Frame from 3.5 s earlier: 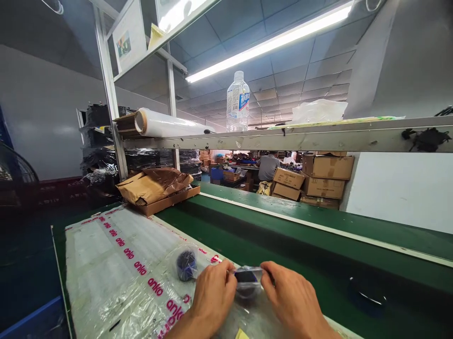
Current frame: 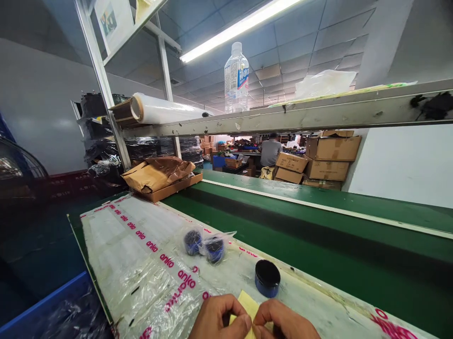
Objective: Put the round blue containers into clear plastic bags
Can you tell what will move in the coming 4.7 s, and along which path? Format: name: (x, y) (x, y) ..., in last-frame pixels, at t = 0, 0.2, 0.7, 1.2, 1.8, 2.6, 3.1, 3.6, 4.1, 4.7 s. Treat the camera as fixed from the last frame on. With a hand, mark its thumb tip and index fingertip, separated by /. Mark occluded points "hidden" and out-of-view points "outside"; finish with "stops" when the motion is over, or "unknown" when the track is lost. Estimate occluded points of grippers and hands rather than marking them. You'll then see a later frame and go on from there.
yellow sticker sheet: (246, 312) (246, 313) (251, 315) (265, 304) stops
left hand: (244, 320)/(245, 329) (245, 319)/(246, 326) (241, 335)/(242, 286) (269, 297)/(265, 261) (274, 308)/(268, 270) (273, 302)/(270, 268) (270, 298)/(272, 268) (271, 297)/(271, 269) (269, 294)/(271, 271) (273, 294)/(275, 269)

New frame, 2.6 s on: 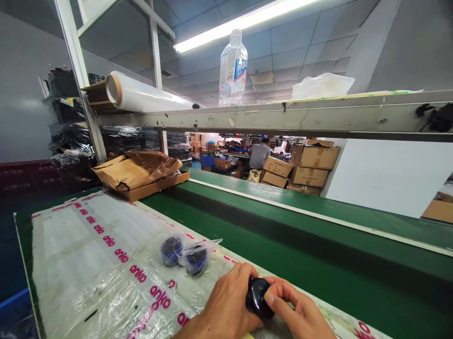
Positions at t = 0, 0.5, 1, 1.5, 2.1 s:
left hand: (259, 325)/(257, 283) (256, 321)/(258, 284) (257, 319)/(258, 285) (255, 316)/(257, 287) (259, 315)/(262, 285)
right hand: (267, 289)/(274, 312) (269, 288)/(273, 310) (268, 290)/(273, 311) (268, 291)/(266, 301) (266, 285)/(263, 289)

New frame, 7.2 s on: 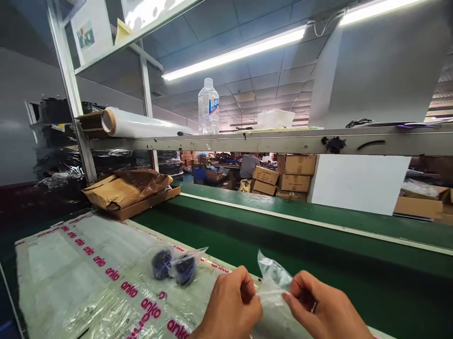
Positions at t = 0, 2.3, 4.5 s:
round blue container: hidden (237, 287) (187, 305)
clear plastic bag: (273, 281) (237, 283) (189, 302)
left hand: (254, 300)/(253, 298) (219, 294)/(223, 297) (194, 322)/(194, 291)

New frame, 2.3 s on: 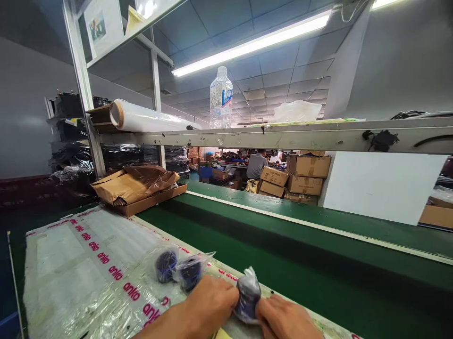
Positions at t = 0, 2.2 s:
round blue container: (248, 299) (192, 318)
clear plastic bag: (248, 295) (195, 314)
left hand: (228, 306)/(232, 310) outside/(201, 301)

